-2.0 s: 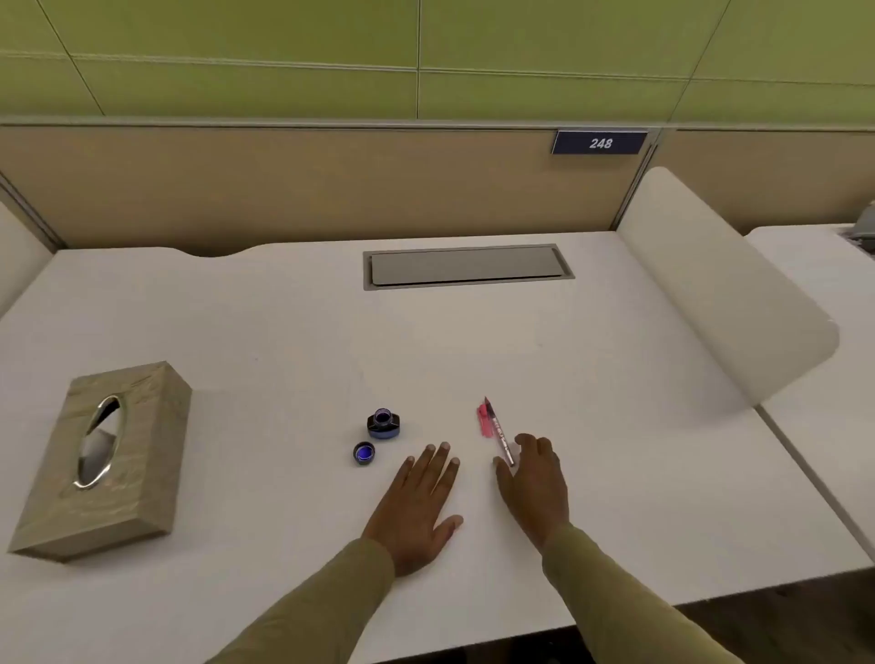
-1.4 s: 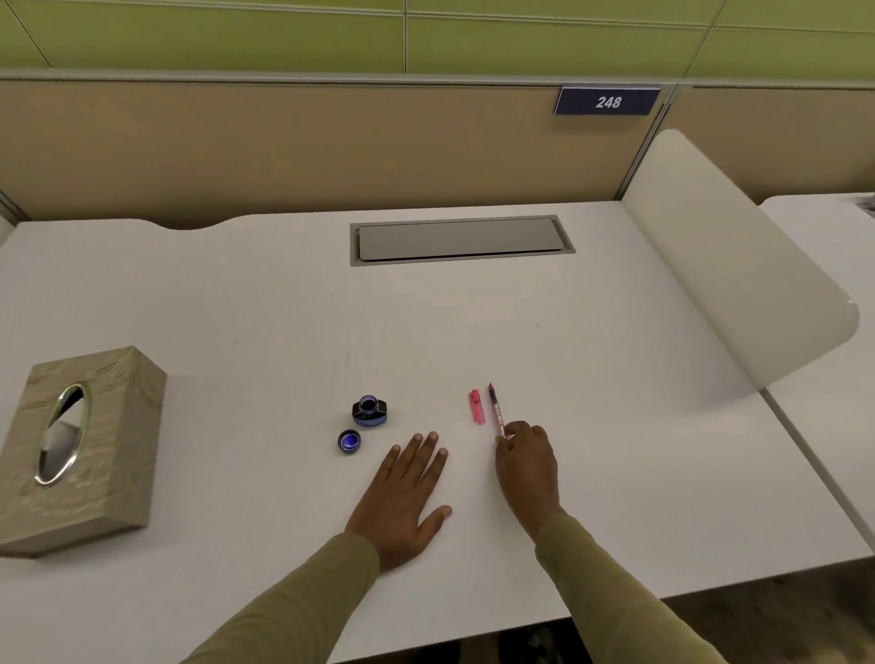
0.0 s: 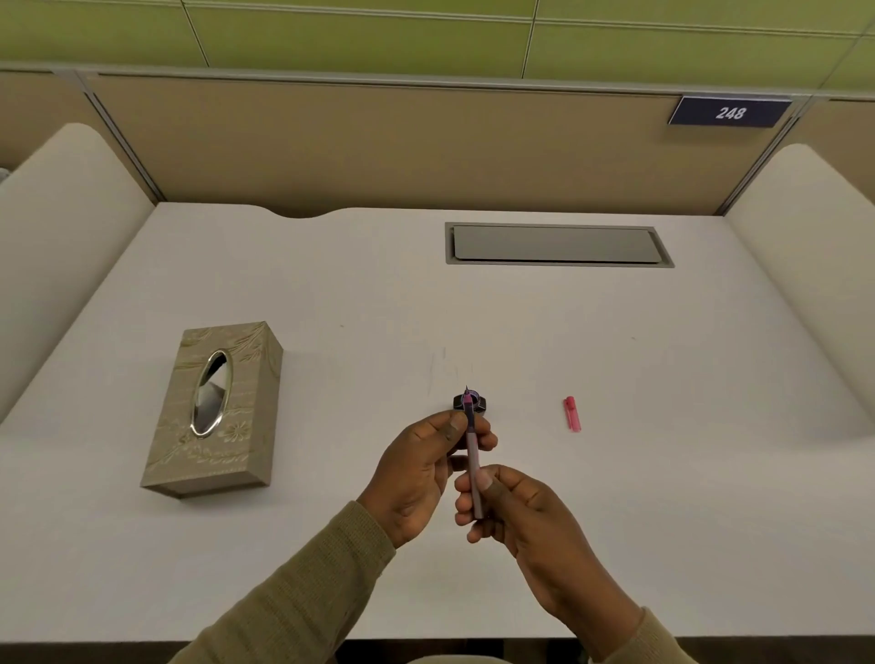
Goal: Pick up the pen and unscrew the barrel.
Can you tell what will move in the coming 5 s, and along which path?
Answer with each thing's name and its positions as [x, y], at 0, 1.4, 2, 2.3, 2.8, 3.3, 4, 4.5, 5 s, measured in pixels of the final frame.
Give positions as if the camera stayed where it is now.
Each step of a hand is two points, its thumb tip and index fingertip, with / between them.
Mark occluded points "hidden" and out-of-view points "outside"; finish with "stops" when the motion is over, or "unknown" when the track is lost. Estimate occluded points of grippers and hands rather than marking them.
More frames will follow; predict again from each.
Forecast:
fountain pen nib section with ink converter: [472, 437] [460, 424] [460, 426] [463, 427] [466, 428] [471, 433] [487, 436] [498, 438] [498, 431]
translucent pink pen barrel: [476, 482] [469, 470] [467, 475] [469, 476] [472, 479] [481, 483] [500, 490] [515, 495] [530, 519]
left hand: [454, 417]/[485, 426] [452, 402]/[478, 412] [449, 402]/[479, 414] [451, 402]/[480, 413] [452, 402]/[483, 414] [459, 406]/[489, 417] [474, 412]/[501, 421] [484, 414]/[511, 422] [489, 402]/[509, 410]
right hand: [484, 470]/[454, 487] [474, 444]/[436, 473] [468, 454]/[452, 453] [469, 452]/[453, 453] [475, 454]/[458, 455] [488, 453]/[459, 460] [494, 466]/[477, 461] [503, 475]/[486, 474] [517, 487]/[497, 494]

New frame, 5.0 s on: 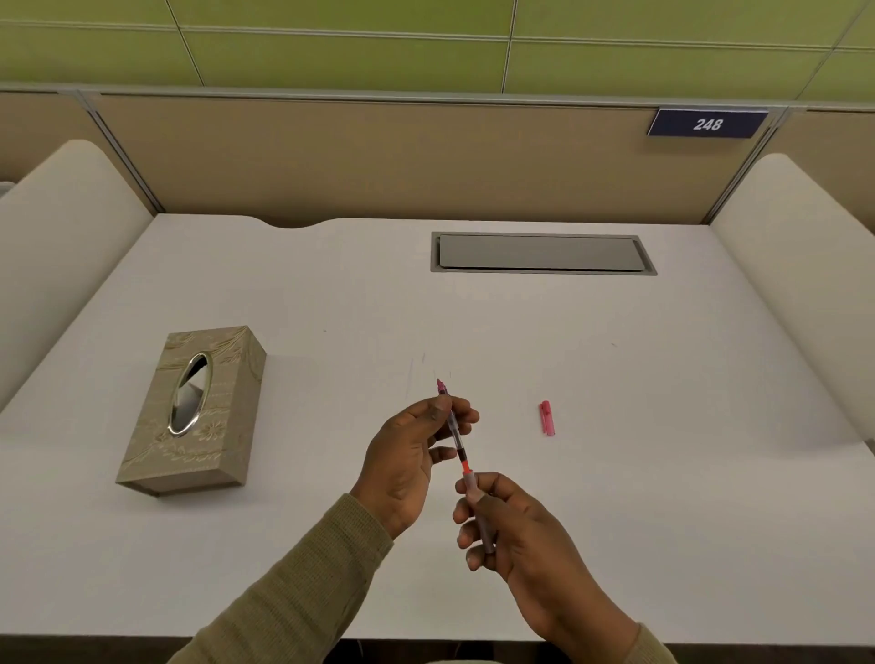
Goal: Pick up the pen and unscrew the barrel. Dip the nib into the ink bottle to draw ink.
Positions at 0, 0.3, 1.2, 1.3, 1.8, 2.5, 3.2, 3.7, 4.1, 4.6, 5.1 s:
fountain pen nib section with ink converter: [454, 429] [444, 419] [462, 446] [461, 445] [473, 399] [496, 322] [484, 324] [466, 346] [454, 367] [445, 380] [446, 381]
translucent pink pen barrel: [481, 515] [504, 491] [556, 436] [556, 436] hidden hidden [553, 435] stops
left hand: [444, 400]/[467, 409] [429, 391]/[452, 395] [451, 412]/[472, 419] [453, 412]/[474, 419] [471, 367]/[489, 370] [467, 288]/[478, 290] [477, 334]/[473, 334] [467, 361]/[463, 356] [457, 382]/[456, 373] [452, 392]/[447, 382] [453, 393]/[445, 382]
right hand: [470, 484]/[452, 491] [502, 478]/[491, 481] [562, 418]/[564, 420] [563, 417]/[565, 419] [541, 413]/[527, 411] [523, 367]/[511, 364] [526, 312]/[523, 314] [487, 320]/[485, 318] [463, 341]/[462, 339] [458, 352]/[456, 356] [454, 353]/[454, 351]

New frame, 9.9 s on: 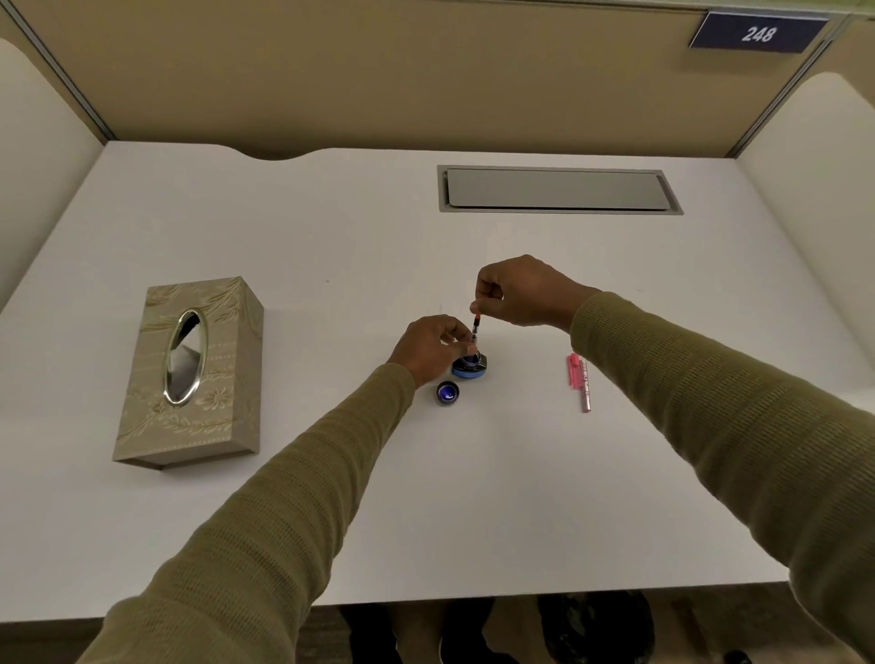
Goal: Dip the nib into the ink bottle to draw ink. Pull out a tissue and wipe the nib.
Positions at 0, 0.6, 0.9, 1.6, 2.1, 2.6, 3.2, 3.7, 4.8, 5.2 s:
fountain pen nib section with ink converter: [474, 334] [476, 334] [475, 334] [475, 334] [475, 333] [478, 327] [480, 328] [489, 336] [502, 341] [497, 344]
left hand: [474, 348]/[468, 344] [475, 348]/[470, 343] [474, 347]/[470, 343] [474, 346]/[468, 342] [475, 346]/[469, 341] [476, 337]/[470, 332] [480, 337]/[473, 331] [471, 321]/[468, 322] [383, 336]/[384, 337] [200, 332]/[207, 332]
right hand: [474, 305]/[483, 302] [483, 301]/[484, 302] [482, 300]/[483, 299] [482, 302]/[482, 302] [483, 301]/[484, 300] [485, 293]/[484, 292] [492, 298]/[486, 296] [509, 310]/[504, 310] [536, 326]/[529, 330] [531, 330]/[524, 334]

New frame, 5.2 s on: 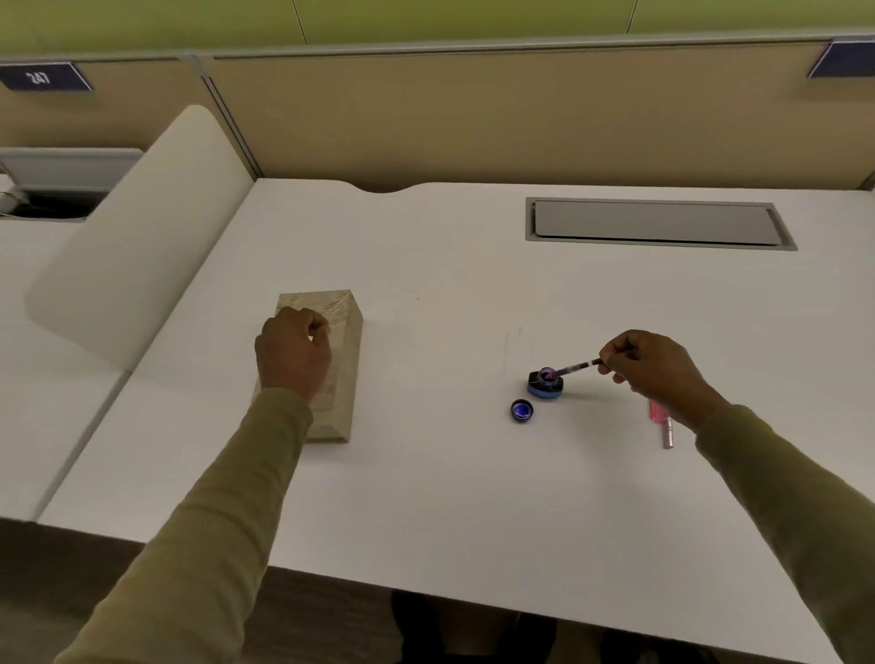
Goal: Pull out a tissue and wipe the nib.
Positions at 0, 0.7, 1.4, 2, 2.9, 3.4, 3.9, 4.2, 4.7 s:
fountain pen nib section with ink converter: [574, 367] [574, 367] [574, 368] [578, 370] [577, 374] [583, 356] [582, 326] [587, 309] [594, 296]
white tissue: [304, 350] [306, 340] [289, 305] [383, 345] [483, 388] [485, 380] [493, 368] [500, 361] [508, 342]
left hand: [317, 332]/[322, 333] [301, 349]/[293, 349] [270, 319]/[268, 307] [368, 340]/[384, 314] [464, 376]/[485, 360] [464, 367]/[483, 351] [471, 352]/[491, 335] [474, 331]/[494, 324] [482, 290]/[511, 299]
right hand: [611, 357]/[603, 360] [609, 356]/[603, 360] [608, 355]/[602, 359] [613, 363]/[607, 366] [618, 381]/[601, 379] [597, 381]/[585, 374] [592, 363]/[579, 350] [596, 351]/[583, 340] [597, 336]/[577, 326]

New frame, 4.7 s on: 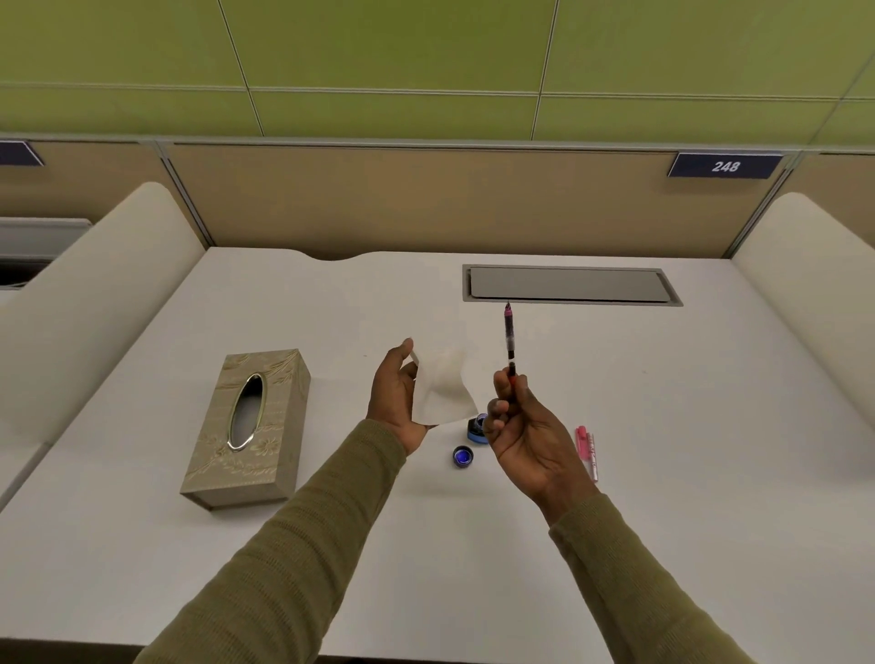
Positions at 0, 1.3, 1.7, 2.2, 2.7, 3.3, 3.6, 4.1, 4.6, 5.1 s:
fountain pen nib section with ink converter: [510, 345] [495, 334] [501, 333] [505, 325] [500, 345] [501, 345] [501, 345] [517, 340] [515, 335] [512, 332]
white tissue: [442, 389] [455, 339] [459, 336] [459, 346] [458, 356] [461, 353] [464, 352] [451, 362] [474, 377] [479, 375]
left hand: [417, 343]/[445, 351] [496, 328]/[492, 331] [503, 325]/[499, 330] [499, 339]/[507, 343] [494, 358]/[491, 360] [497, 357]/[494, 359] [499, 356]/[495, 358] [483, 347]/[488, 354] [504, 364]/[507, 360] [507, 362]/[507, 361]
right hand: [515, 379]/[499, 372] [504, 367]/[483, 371] [504, 367]/[485, 368] [511, 356]/[489, 359] [523, 328]/[513, 332] [516, 329]/[511, 339] [515, 328]/[517, 334] [525, 320]/[513, 318] [525, 318]/[508, 317] [513, 320]/[514, 323]

